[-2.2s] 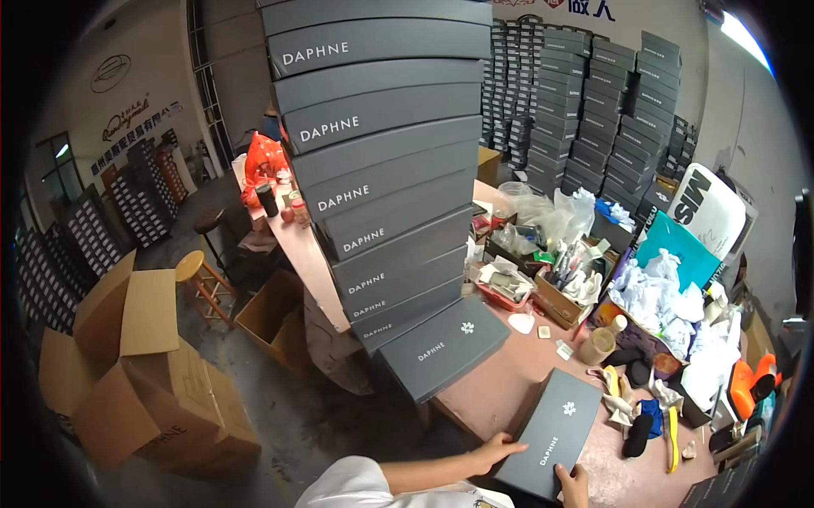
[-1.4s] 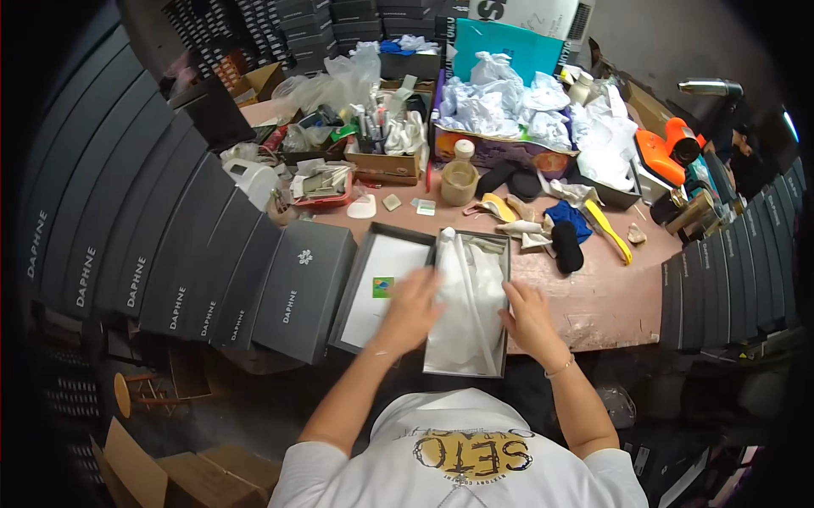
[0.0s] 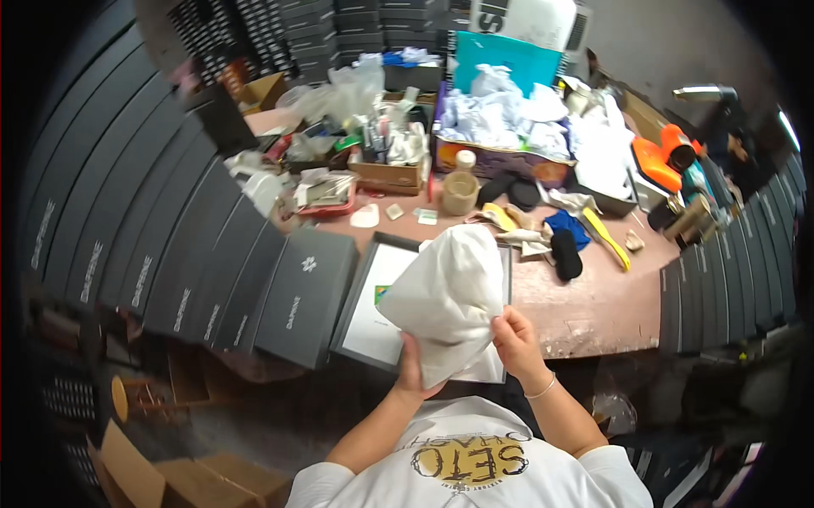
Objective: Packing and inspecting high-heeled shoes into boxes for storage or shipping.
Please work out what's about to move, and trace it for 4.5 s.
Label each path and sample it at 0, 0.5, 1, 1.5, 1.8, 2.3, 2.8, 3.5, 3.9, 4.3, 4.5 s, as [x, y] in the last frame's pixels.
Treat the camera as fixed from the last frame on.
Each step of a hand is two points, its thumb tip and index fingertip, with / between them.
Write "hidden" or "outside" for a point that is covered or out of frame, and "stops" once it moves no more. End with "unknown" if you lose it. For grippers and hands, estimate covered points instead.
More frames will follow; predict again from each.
white shoe dust bag: [448, 298] [457, 318] [410, 300] [429, 297] [415, 298] [441, 306] [455, 290] [423, 276] [394, 247] stops
white slingback shoe with gold heel: [445, 305] [448, 315] [415, 308] [429, 297] [407, 291] hidden hidden [472, 342] [450, 322] [426, 322] [422, 317]
crumpled white paper stuffing: hidden hidden hidden hidden hidden hidden hidden [508, 341] [453, 326] [491, 300] [496, 280]
left hand: [408, 330]/[451, 317] [409, 307]/[444, 296] [398, 293]/[424, 277] [398, 291]/[426, 283] [378, 283]/[405, 271] [411, 293]/[412, 282] [377, 246]/[393, 245] [386, 280]/[386, 250] [440, 349]/[447, 325] [421, 347]/[413, 313] [421, 339]/[414, 310]
right hand: [494, 319]/[493, 327] [492, 304]/[493, 306] [517, 314]/[513, 309] [467, 342]/[462, 319] [501, 331]/[497, 319] [454, 342]/[458, 315] [518, 345]/[511, 312] [532, 347]/[510, 338] [471, 332]/[466, 310] [480, 309]/[483, 287] [473, 311]/[475, 291]

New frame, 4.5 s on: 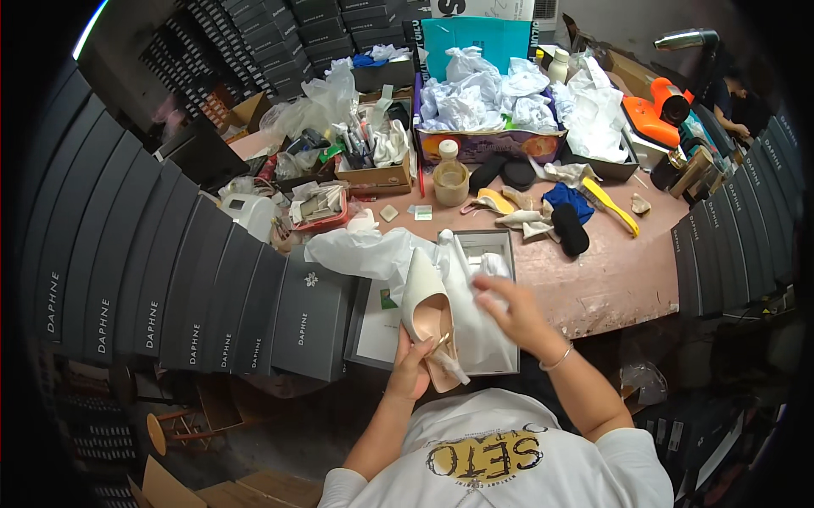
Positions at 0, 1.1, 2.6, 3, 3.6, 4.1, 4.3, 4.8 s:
white slingback shoe with gold heel: [429, 315] [438, 331] [435, 351] [436, 319] [437, 318] [406, 302] [412, 303] [404, 301]
crumpled white paper stuffing: [492, 265] [492, 265] [497, 253] [441, 328] [435, 308] hidden hidden hidden
left hand: [430, 337]/[421, 309] [416, 284]/[415, 267] [437, 375]/[432, 344] [447, 359]/[424, 314] [446, 351]/[431, 320] [397, 311]/[422, 316] [403, 315]/[429, 325] [362, 329]/[414, 308]
right hand: [477, 303]/[477, 282] [463, 349]/[456, 346] [494, 279]/[499, 254] [456, 346]/[444, 321] [436, 312]/[442, 262] [442, 378]/[434, 349] [440, 378]/[432, 365] [454, 361]/[446, 343]

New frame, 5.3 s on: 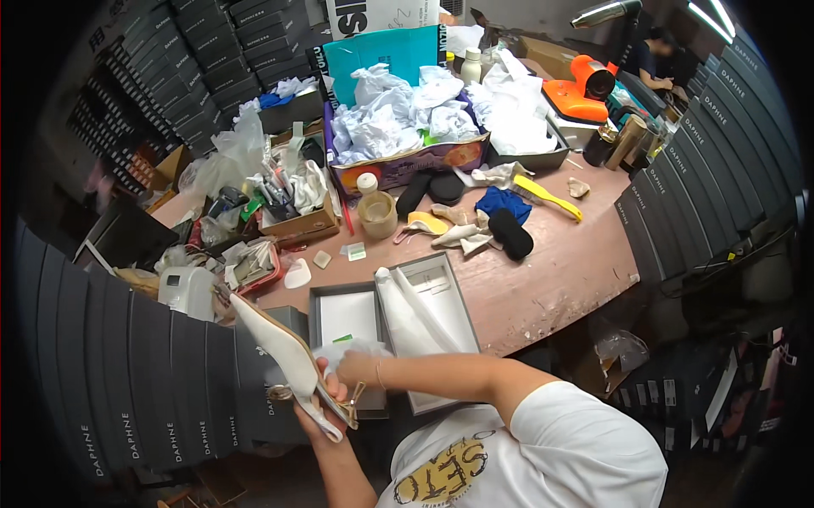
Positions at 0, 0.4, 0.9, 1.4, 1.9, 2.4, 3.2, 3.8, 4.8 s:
white shoe dust bag: [346, 356] [301, 402] stops
white slingback shoe with gold heel: [293, 362] [311, 329] [332, 315] [374, 325] [363, 340] [364, 344] [328, 349] [346, 348] [337, 347]
off-white wiping cloth: [463, 236] [463, 236] [463, 236] [449, 241] [464, 409] [413, 407] [412, 430] [402, 421] [386, 404]
left hand: [295, 382]/[310, 358] [307, 348]/[323, 332] [324, 329]/[347, 325] [370, 340]/[394, 329] [365, 359]/[397, 347] [372, 364]/[391, 355] [331, 366]/[362, 353] [348, 366]/[379, 354] [341, 369]/[366, 351]
right hand: [343, 376]/[345, 375] [448, 376]/[421, 366] [464, 448]/[443, 427] [442, 245]/[444, 243] [450, 381]/[445, 369] [422, 409]/[401, 401] [431, 431]/[405, 426] [409, 423]/[388, 415] [401, 416]/[380, 407]

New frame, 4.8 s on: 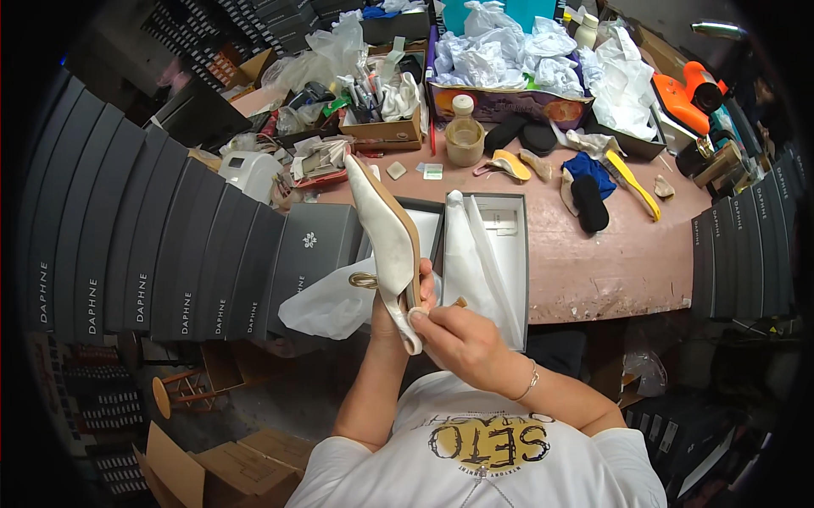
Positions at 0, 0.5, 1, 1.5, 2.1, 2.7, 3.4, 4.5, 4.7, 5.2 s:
white slingback shoe with gold heel: [393, 251] [389, 250] [393, 252] [413, 257] [408, 259] [422, 261] [432, 260] stops
off-white wiping cloth: [424, 324] [435, 356] [449, 355] [449, 376] [452, 363] [459, 377] [468, 382] [460, 378] stops
left hand: [389, 274]/[420, 265] [389, 272]/[418, 263] [391, 275]/[425, 263] [411, 294]/[419, 251] [404, 282]/[424, 264] [418, 292]/[424, 255] [427, 298]/[425, 253] [423, 298]/[424, 254] [426, 303]/[427, 261] [430, 305]/[427, 266]
right hand: [432, 343]/[416, 325] [434, 341]/[420, 323] [449, 341]/[443, 329] [444, 340]/[446, 331] [448, 322]/[451, 314] [445, 338]/[448, 331] [450, 342]/[456, 340] [448, 342]/[451, 337] [448, 342]/[454, 340] [451, 345]/[457, 342]

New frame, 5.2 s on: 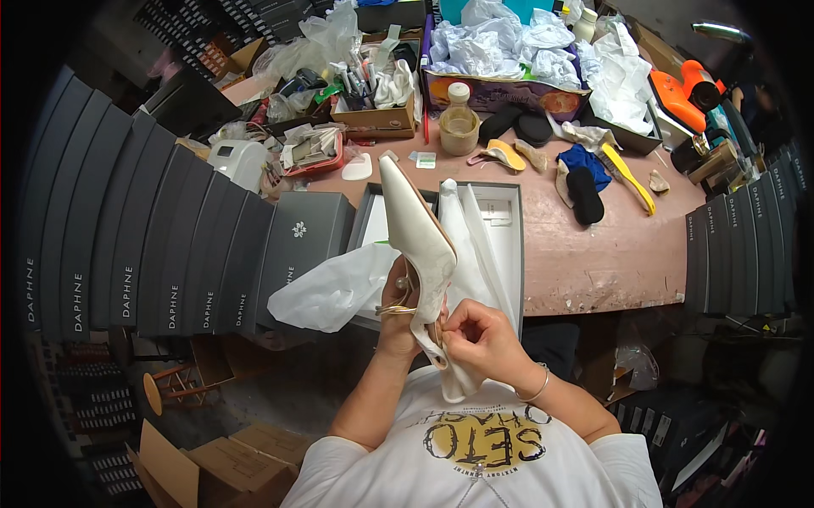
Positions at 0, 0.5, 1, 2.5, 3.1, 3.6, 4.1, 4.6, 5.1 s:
white slingback shoe with gold heel: [425, 254] [427, 253] [426, 254] [443, 257] [415, 248] [427, 256] [396, 259] [383, 250] [423, 239]
off-white wiping cloth: [458, 377] [453, 374] [452, 374] [464, 365] [465, 373] [461, 359] [438, 328] [498, 356] [514, 338]
left hand: [425, 296]/[421, 256] [423, 297]/[422, 256] [425, 296]/[417, 253] [444, 291]/[418, 250] [418, 277]/[397, 243] [427, 288]/[398, 252] [407, 285]/[381, 252] [392, 262]/[401, 248] [424, 250]/[455, 254]
right hand: [446, 337]/[453, 335] [448, 336]/[454, 335] [448, 335]/[453, 335] [456, 338]/[460, 332] [459, 340]/[461, 335] [451, 334]/[452, 327] [450, 333]/[455, 327] [486, 324]/[486, 323] [518, 304]/[518, 307]

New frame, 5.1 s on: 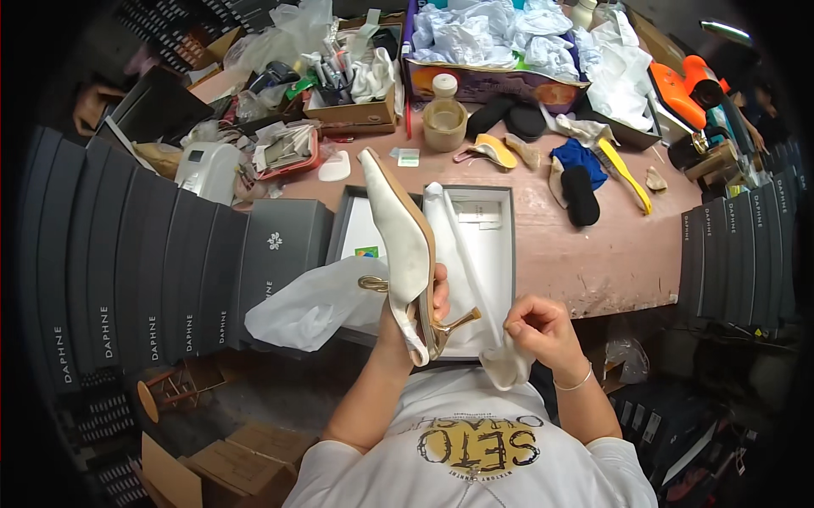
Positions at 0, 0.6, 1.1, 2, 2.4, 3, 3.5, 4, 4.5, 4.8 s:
white slingback shoe with gold heel: [407, 257] [406, 264] [392, 267] [366, 260] [416, 303] [428, 345] [430, 349] [422, 363] [352, 237] [352, 237]
off-white wiping cloth: [506, 361] [465, 335] [442, 324] [445, 369] [455, 362] [476, 333] [453, 346] [504, 301] [550, 192] [550, 192]
left hand: [409, 270]/[442, 271] [404, 282]/[440, 278] [393, 281]/[424, 276] [367, 272]/[402, 263] [410, 299]/[380, 250] [415, 301]/[439, 297] [417, 312]/[443, 300] [424, 334]/[434, 299] [391, 262]/[373, 235] [428, 344]/[378, 272]
right hand: [511, 325]/[511, 328] [463, 350]/[461, 341] [447, 366]/[427, 345] [454, 368]/[439, 353] [466, 327]/[452, 315] [499, 320]/[501, 298] [453, 363]/[446, 351] [499, 261]/[496, 253] [459, 287]/[466, 252] [467, 282]/[460, 258]

